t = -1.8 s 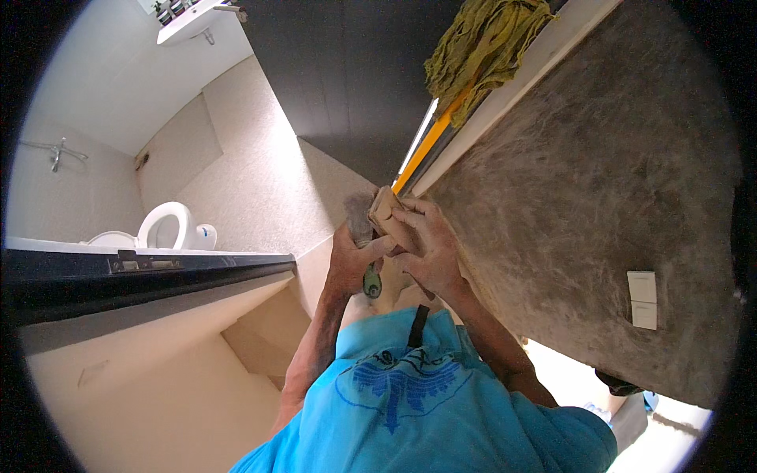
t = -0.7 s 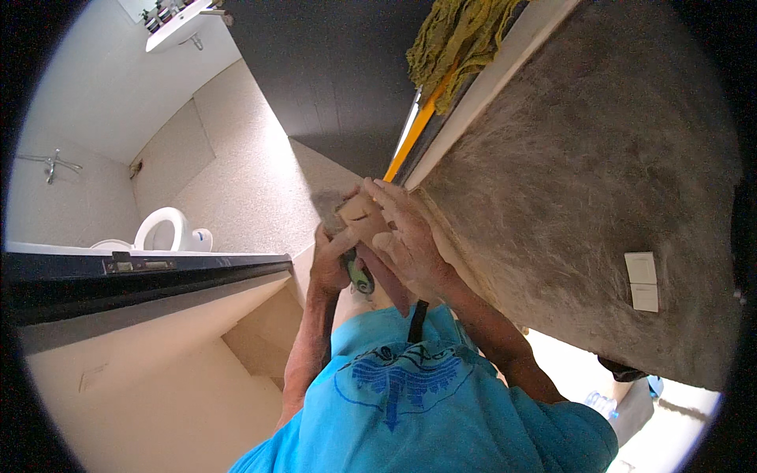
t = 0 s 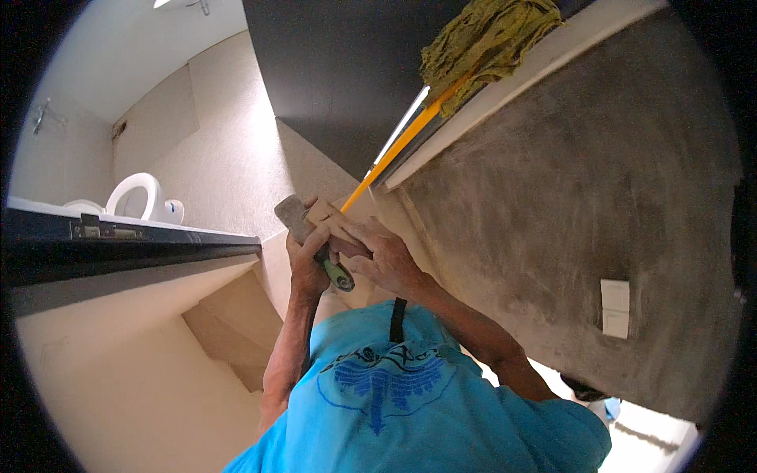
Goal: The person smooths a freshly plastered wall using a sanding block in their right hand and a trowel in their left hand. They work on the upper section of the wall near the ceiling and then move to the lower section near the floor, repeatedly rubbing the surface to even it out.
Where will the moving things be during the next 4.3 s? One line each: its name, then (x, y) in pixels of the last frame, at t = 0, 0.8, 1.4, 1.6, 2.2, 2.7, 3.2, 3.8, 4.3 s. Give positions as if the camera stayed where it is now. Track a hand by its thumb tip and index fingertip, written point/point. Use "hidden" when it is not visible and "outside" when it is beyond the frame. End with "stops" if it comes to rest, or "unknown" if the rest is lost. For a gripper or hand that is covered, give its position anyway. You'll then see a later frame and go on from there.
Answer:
putty knife with green and black handle: (315, 244) (363, 303) (368, 299) stops
sanding block wrapped in tan sandpaper: (341, 232) (376, 281) (383, 265) (449, 200) (502, 129) (478, 145) (459, 172) (474, 188) (471, 201)
left hand: (326, 226)/(319, 200) (354, 287)/(354, 280) (356, 282)/(354, 278) (364, 284)/(358, 282) (367, 285)/(365, 279) (361, 284)/(361, 283) stops
right hand: (349, 266)/(344, 219) (382, 299)/(365, 275) (395, 270)/(373, 260) (456, 213)/(434, 213) (509, 140)/(482, 134) (482, 156)/(463, 154) (463, 181)/(448, 180) (472, 194)/(458, 192) (468, 208)/(459, 207)

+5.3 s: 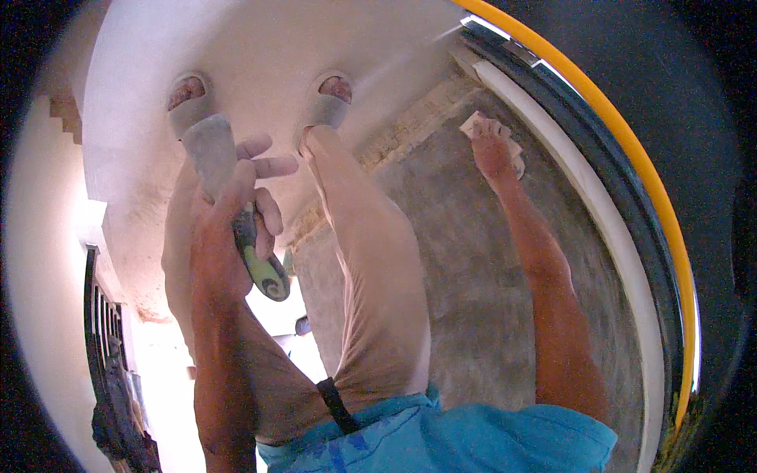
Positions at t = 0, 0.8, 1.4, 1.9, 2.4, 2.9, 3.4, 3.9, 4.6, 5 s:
sanding block wrapped in tan sandpaper: (492, 142) (513, 135) (462, 158) (470, 134) (482, 128) (496, 127) (470, 130) (465, 141) (463, 174) (464, 174)
left hand: (263, 144)/(258, 138) (266, 150)/(262, 137) (248, 152)/(250, 142) (252, 155)/(258, 146) (253, 151)/(257, 135) (248, 164)/(257, 151) (251, 174)/(260, 140) (249, 166)/(255, 149) (251, 155)/(252, 139) (241, 163)/(247, 141)
right hand: (478, 136)/(482, 124) (498, 129)/(506, 113) (448, 157)/(444, 142) (460, 130)/(458, 122) (472, 127)/(467, 112) (479, 126)/(475, 114) (456, 124)/(453, 113) (446, 143)/(443, 129) (452, 176)/(445, 162) (456, 175)/(447, 158)

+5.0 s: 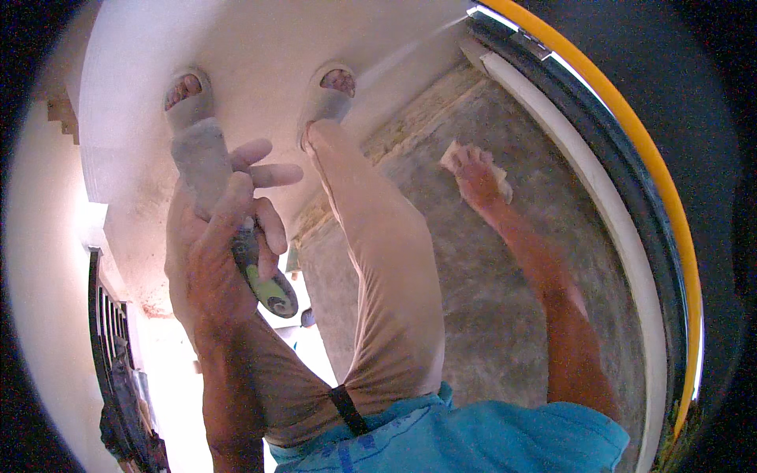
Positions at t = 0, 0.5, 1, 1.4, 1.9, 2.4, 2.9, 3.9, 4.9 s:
sanding block wrapped in tan sandpaper: (475, 170) (512, 131) (515, 120) (541, 155) (536, 137) (533, 135) (531, 146) (529, 166) (587, 241)
left hand: (246, 168)/(252, 142) (250, 162)/(250, 144) (249, 156)/(252, 146) (237, 151)/(245, 145) (226, 172)/(251, 148) (240, 175)/(244, 166) (229, 170)/(248, 151) (222, 182)/(242, 157) (243, 168)/(251, 152)
right hand: (468, 171)/(459, 153) (499, 127)/(495, 108) (496, 114)/(482, 97) (519, 141)/(509, 119) (514, 130)/(505, 109) (514, 124)/(504, 104) (510, 135)/(500, 114) (508, 159)/(495, 137) (568, 231)/(558, 196)

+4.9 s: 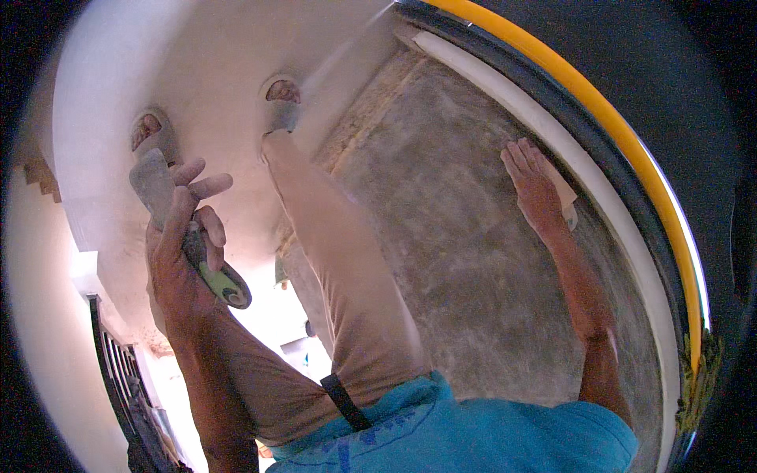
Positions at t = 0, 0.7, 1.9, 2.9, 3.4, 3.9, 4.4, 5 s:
sanding block wrapped in tan sandpaper: (544, 184) (531, 171) (486, 123) (539, 183) (552, 197) (547, 195) (541, 192) (509, 179)
left hand: (193, 181)/(201, 169) (189, 182)/(196, 172) (187, 185)/(193, 176) (185, 187)/(194, 167) (175, 176)/(188, 154) (182, 173)/(190, 154) (182, 175)/(193, 155) (182, 186)/(184, 169)
right hand: (523, 179)/(503, 148) (511, 164)/(490, 138) (464, 123)/(449, 102) (520, 176)/(502, 146) (535, 189)/(515, 161) unknown

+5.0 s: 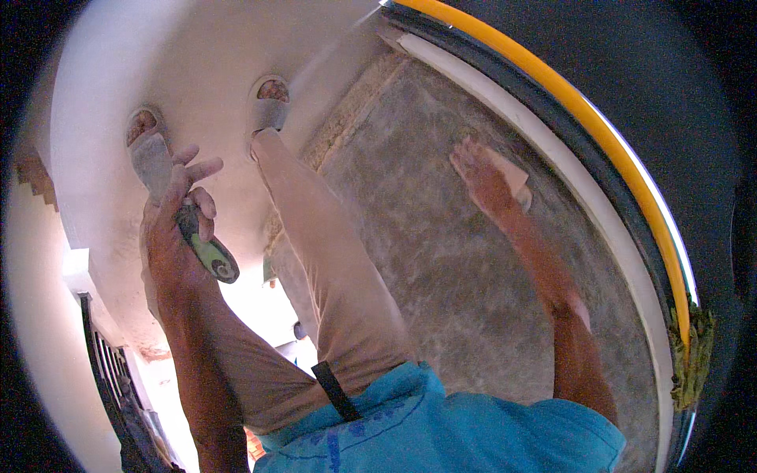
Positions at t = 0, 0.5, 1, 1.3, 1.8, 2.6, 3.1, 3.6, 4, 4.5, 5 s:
putty knife with green and black handle: (182, 209) (185, 203) (182, 205) (194, 207) (180, 212) (165, 214) (165, 209) (175, 206) (173, 200) (171, 217) (170, 216)
sanding block wrapped in tan sandpaper: (494, 174) (497, 163) (495, 167) (468, 166) (429, 180) (442, 107) (401, 112) (396, 143) (367, 185) (371, 167) (368, 171)
left hand: (187, 166)/(186, 154) (180, 135)/(159, 116) (185, 154)/(167, 135) (204, 165)/(190, 149) (183, 164)/(189, 157) (167, 169)/(188, 156) (165, 173)/(176, 153) (184, 160)/(197, 149) (191, 159)/(211, 156) (176, 137)/(172, 148) (173, 177)/(187, 165)
right hand: (475, 178)/(453, 157) (478, 165)/(467, 137) (474, 172)/(471, 139) (451, 166)/(442, 145) (413, 189)/(404, 176) (426, 106)/(418, 91) (375, 130)/(370, 120) (372, 147)/(366, 137) (351, 190)/(342, 180) (360, 169)/(352, 160) (351, 175)/(342, 162)

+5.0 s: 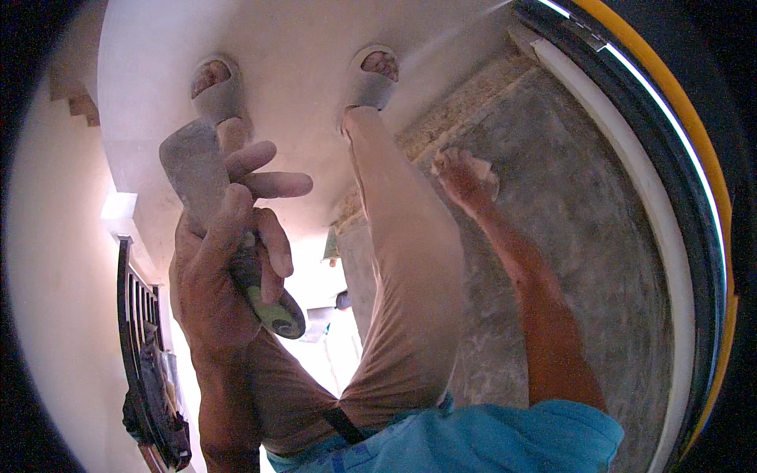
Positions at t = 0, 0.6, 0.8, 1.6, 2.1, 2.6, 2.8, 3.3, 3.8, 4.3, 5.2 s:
sanding block wrapped in tan sandpaper: (466, 173) (503, 154) (489, 156) (479, 173) (498, 158) (521, 138) (551, 124) (591, 165) (593, 152) (585, 148) (567, 120)
left hand: (236, 182)/(262, 151) (252, 173)/(280, 138) (260, 159)/(264, 152) (237, 189)/(261, 164) (243, 184)/(271, 168) (258, 177)/(265, 157) (251, 175)/(260, 147) (221, 185)/(268, 154) (218, 186)/(242, 141) (234, 188)/(246, 152) (219, 191)/(257, 164)
right hand: (447, 172)/(440, 156) (480, 148)/(479, 133) (471, 148)/(472, 132) (474, 155)/(466, 140) (477, 150)/(475, 137) (504, 137)/(497, 117) (533, 121)/(528, 102) (576, 152)/(574, 130) (578, 141)/(580, 122) (572, 137)/(574, 114) (547, 115)/(535, 98)

